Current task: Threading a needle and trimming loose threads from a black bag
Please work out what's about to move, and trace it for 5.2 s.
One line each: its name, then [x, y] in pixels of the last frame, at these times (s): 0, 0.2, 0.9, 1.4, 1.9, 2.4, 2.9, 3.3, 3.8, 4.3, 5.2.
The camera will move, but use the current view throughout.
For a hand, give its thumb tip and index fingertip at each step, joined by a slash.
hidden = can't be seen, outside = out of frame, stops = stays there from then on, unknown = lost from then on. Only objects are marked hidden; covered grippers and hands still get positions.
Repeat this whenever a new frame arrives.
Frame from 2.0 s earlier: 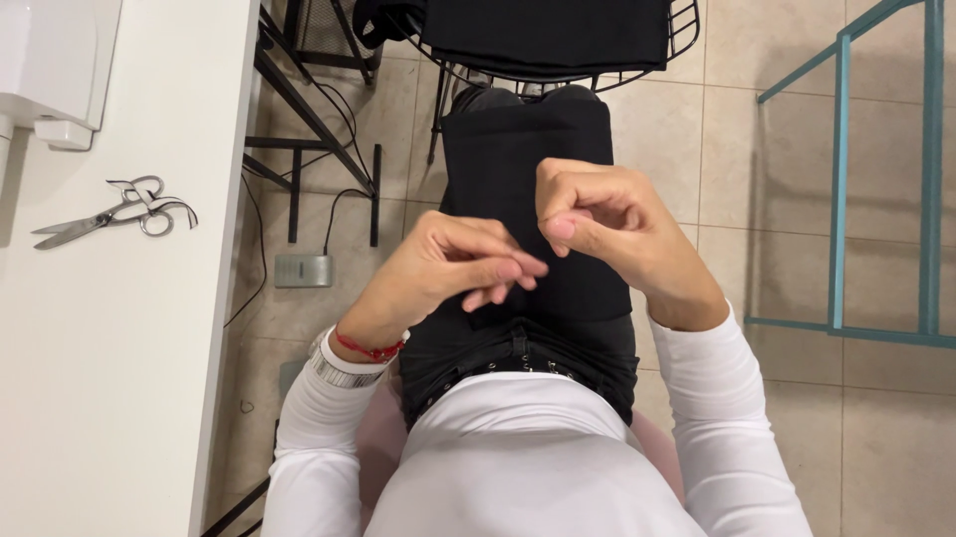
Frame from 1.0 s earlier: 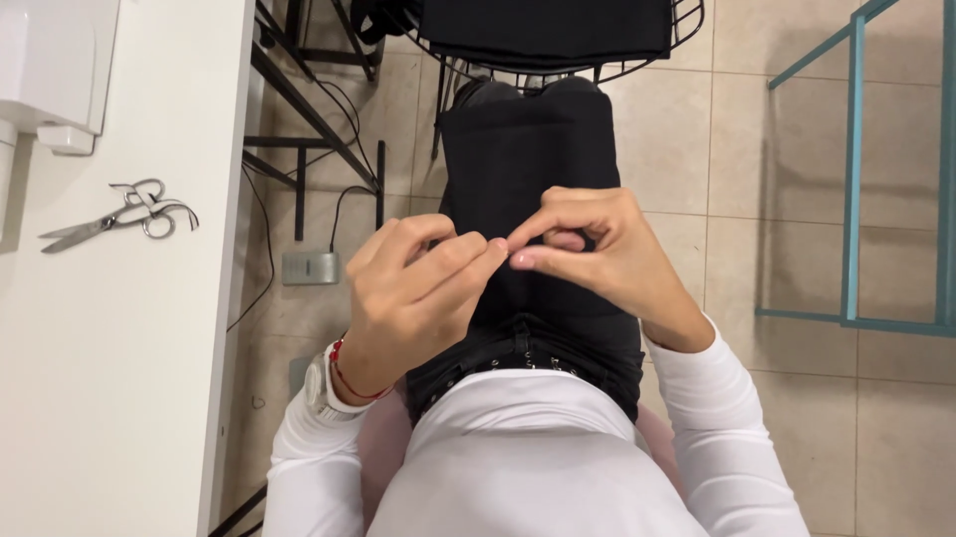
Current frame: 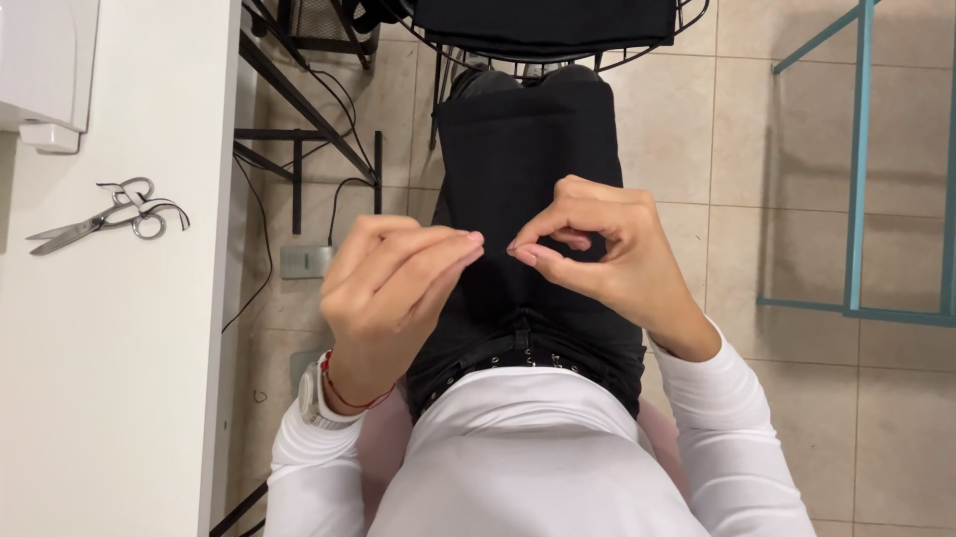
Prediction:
sewing needle: [511, 251] [510, 254] [505, 260] [512, 254] [510, 260] [507, 255] [505, 251] [502, 248] [510, 247] [522, 250] [553, 263]
left hand: [470, 236]/[477, 239] [475, 240]/[489, 245] [453, 246]/[478, 265] [458, 271]/[467, 263] [472, 233]/[492, 249] [504, 270]/[500, 274] [482, 228]/[494, 233] [480, 221]/[477, 252] [498, 245]/[468, 276] [489, 238]/[447, 296] [486, 243]/[493, 239]
right hand: [513, 253]/[519, 254] [514, 255]/[517, 258] [507, 262]/[510, 263] [514, 254]/[517, 258] [511, 259]/[513, 261] [506, 245]/[503, 244] [506, 248]/[500, 250] [504, 243]/[500, 246] [508, 239]/[504, 244] [505, 235]/[498, 243] [539, 214]/[534, 226]

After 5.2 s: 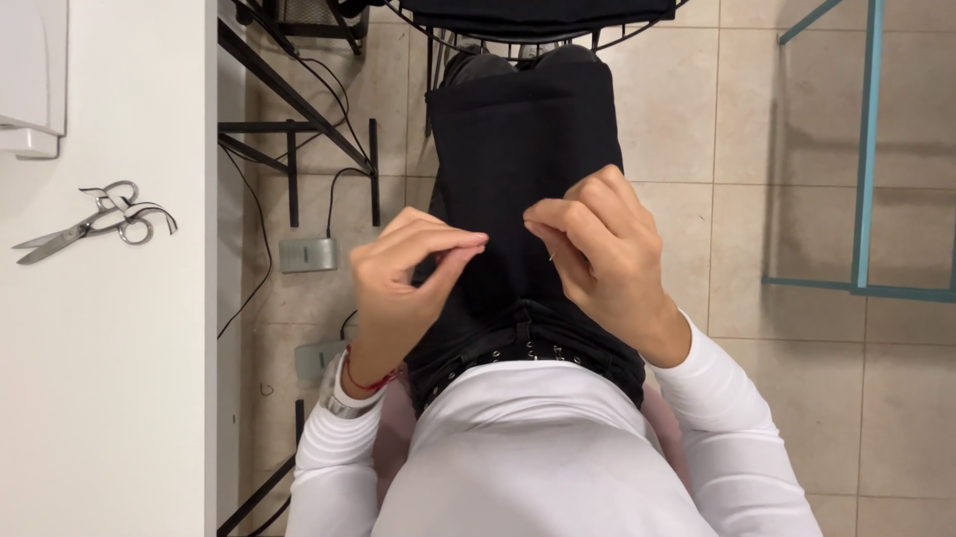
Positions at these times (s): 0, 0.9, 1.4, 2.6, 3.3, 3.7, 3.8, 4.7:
sewing needle: [550, 257] hidden hidden [519, 258] hidden hidden hidden hidden
black thread: [506, 231] hidden hidden [511, 236] [498, 248] [502, 254] [502, 254] [528, 245]
left hand: [479, 236]/[486, 232] [504, 227]/[523, 220] [508, 264]/[534, 269] [504, 234]/[513, 236] [501, 235]/[503, 246] [489, 220]/[494, 239] [478, 214]/[486, 239] [485, 248]/[475, 273]
right hand: [535, 205]/[530, 218] [548, 238]/[545, 242] [566, 218]/[561, 223] [521, 254]/[519, 258] [513, 256]/[509, 261] [516, 253]/[511, 257] [517, 252]/[512, 254] [569, 226]/[563, 229]

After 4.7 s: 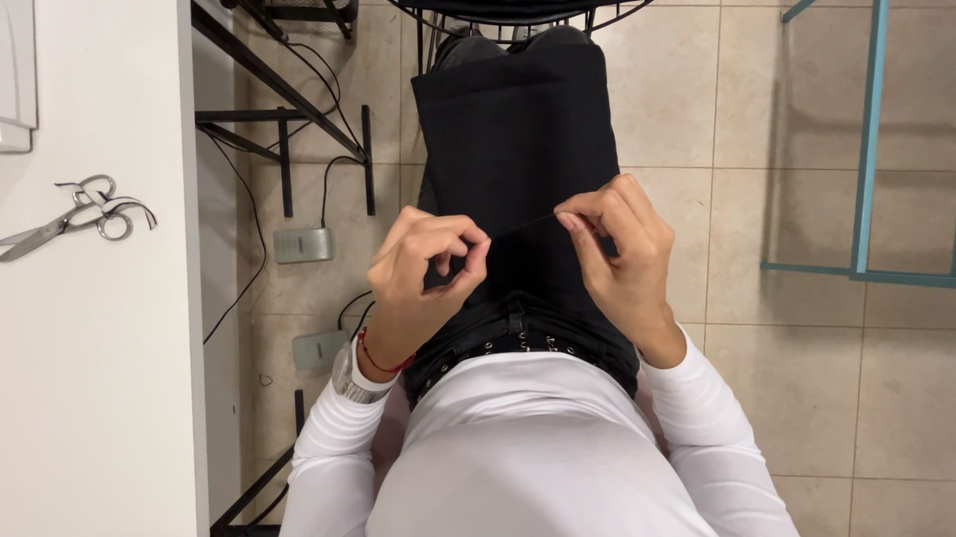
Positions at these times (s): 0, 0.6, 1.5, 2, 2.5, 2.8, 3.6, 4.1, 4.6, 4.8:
black tote bag: [518, 167] [518, 167] [525, 136] [517, 240] [515, 238] [529, 208] [556, 259] [529, 256] [525, 236] [525, 236]
sewing needle: hidden hidden hidden hidden hidden hidden [539, 147] [497, 147] [498, 189] [494, 168]
left hand: [477, 229]/[466, 255] [427, 200]/[427, 206] [408, 63]/[412, 79] [444, 267]/[432, 245] [495, 153]/[476, 148] [518, 125]/[521, 64] [508, 190]/[494, 136] [448, 169]/[444, 171] [312, 173]/[277, 138] [263, 223]/[166, 192]
right hand: [563, 205]/[557, 208] [835, 154]/[801, 150] [662, 152]/[683, 148] [638, 187]/[650, 160] [674, 194]/[680, 185] [672, 144]/[680, 149] [535, 164]/[528, 163] [517, 160]/[511, 158] [534, 220]/[522, 199] [479, 237]/[471, 224]

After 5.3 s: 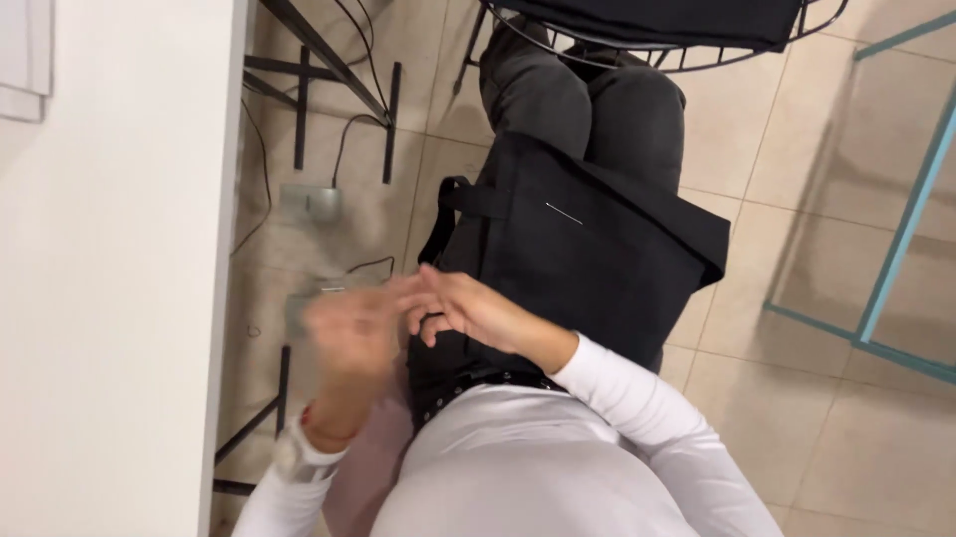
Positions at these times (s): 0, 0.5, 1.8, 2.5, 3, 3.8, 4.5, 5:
black tote bag: [583, 268] [583, 268] [583, 268] [583, 292] [577, 293] [590, 299] [577, 291] [574, 288]
large silver scissors: [334, 245] [547, 258] [677, 62] outside stops
sewing needle: [565, 213] [565, 213] [565, 213] [565, 213] [565, 213] [565, 213] [582, 236] [570, 173]
left hand: [359, 317]/[373, 286] [499, 175]/[494, 155] [488, 172]/[495, 167] [509, 188]/[507, 183] [514, 186]/[514, 184] [538, 186]/[538, 200] [529, 206]/[530, 209] [540, 213]/[549, 217]
right hand: [420, 276]/[383, 295] [552, 269]/[508, 259] [655, 112]/[654, 78] [507, 187]/[509, 180] [538, 190]/[536, 194] [563, 198]/[559, 197] [583, 242]/[579, 245] [576, 181]/[563, 191]

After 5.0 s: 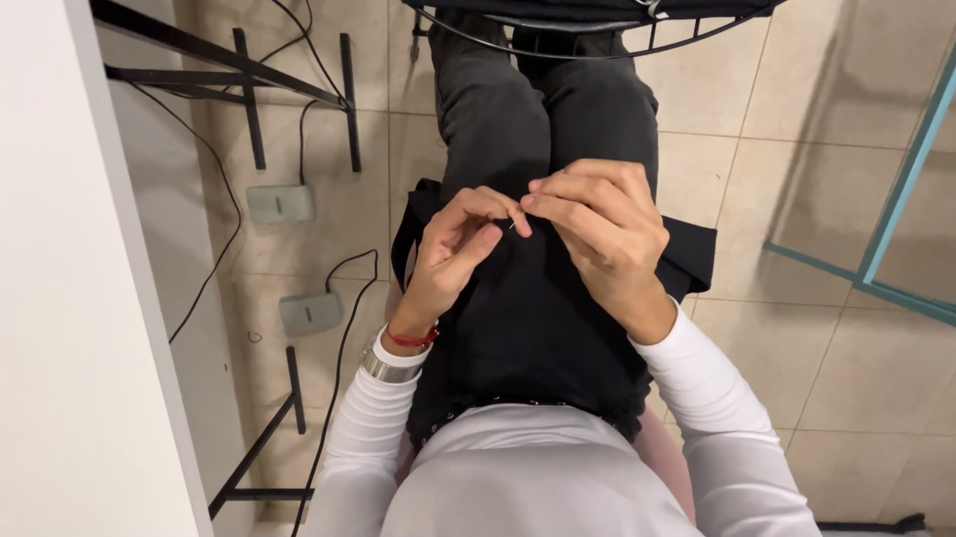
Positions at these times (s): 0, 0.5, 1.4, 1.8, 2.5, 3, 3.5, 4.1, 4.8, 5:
black tote bag: [545, 313] [548, 301] [546, 305] [550, 307] [565, 296] [559, 301] [550, 313] stops
sewing needle: [518, 218] [527, 196] [521, 202] [499, 247] hidden hidden hidden [512, 188] [504, 236] [507, 236]
left hand: [498, 228]/[510, 229] [505, 215]/[516, 220] [512, 213]/[520, 214] [509, 215]/[520, 212] [501, 207]/[507, 210] [498, 202]/[504, 204] [483, 203]/[495, 208] [492, 204]/[501, 206] stops
right hand: [535, 188]/[522, 200] [542, 176]/[532, 187] [536, 178]/[527, 190] [512, 234]/[498, 230] outside unknown

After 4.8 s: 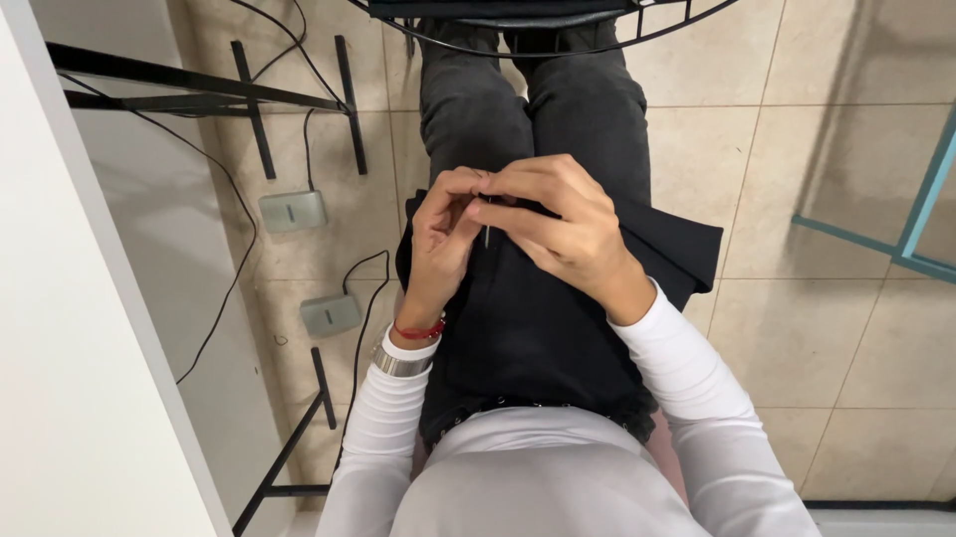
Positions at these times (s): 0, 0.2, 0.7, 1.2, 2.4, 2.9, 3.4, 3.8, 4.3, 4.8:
sewing needle: [487, 233] [490, 232] hidden hidden [476, 300] [546, 260] [611, 222] [512, 170] [503, 178] hidden
right hand: [494, 193]/[472, 203] [484, 212]/[474, 214] [914, 420]/[856, 388] [947, 111]/[905, 68] [491, 273]/[473, 276] unknown

